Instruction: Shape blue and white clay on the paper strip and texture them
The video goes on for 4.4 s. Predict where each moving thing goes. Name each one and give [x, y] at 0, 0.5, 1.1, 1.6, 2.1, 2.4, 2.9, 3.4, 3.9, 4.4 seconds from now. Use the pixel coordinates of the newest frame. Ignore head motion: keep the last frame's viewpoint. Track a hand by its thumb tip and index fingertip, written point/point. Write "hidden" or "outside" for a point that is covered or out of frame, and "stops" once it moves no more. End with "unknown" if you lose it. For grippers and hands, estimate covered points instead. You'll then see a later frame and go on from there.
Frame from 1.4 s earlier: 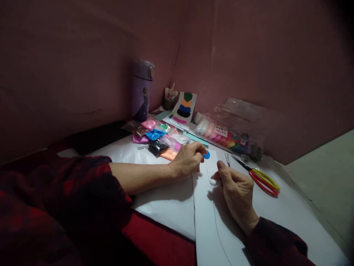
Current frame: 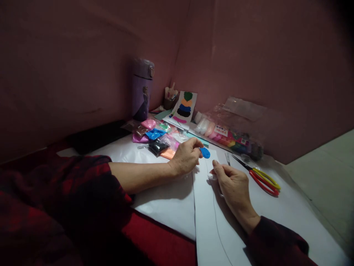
left hand: [198, 151]/[203, 148] [198, 151]/[203, 148] [198, 152]/[203, 149] [198, 152]/[203, 149] [198, 153]/[204, 150] [198, 153]/[204, 150] [198, 155]/[204, 153] [199, 158]/[206, 158] [200, 159]/[206, 160] [200, 160]/[206, 161]

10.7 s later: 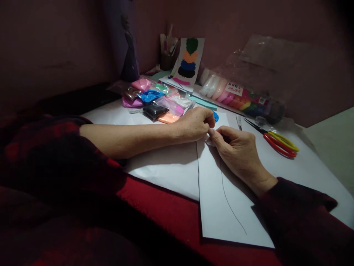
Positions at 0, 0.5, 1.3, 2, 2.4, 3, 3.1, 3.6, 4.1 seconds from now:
right hand: [211, 131]/[208, 141] [210, 131]/[209, 142] [210, 130]/[210, 143] [212, 129]/[210, 140] [212, 129]/[212, 140] [206, 134]/[208, 141] [205, 137]/[207, 141] [205, 139]/[207, 141] [205, 140]/[206, 141]

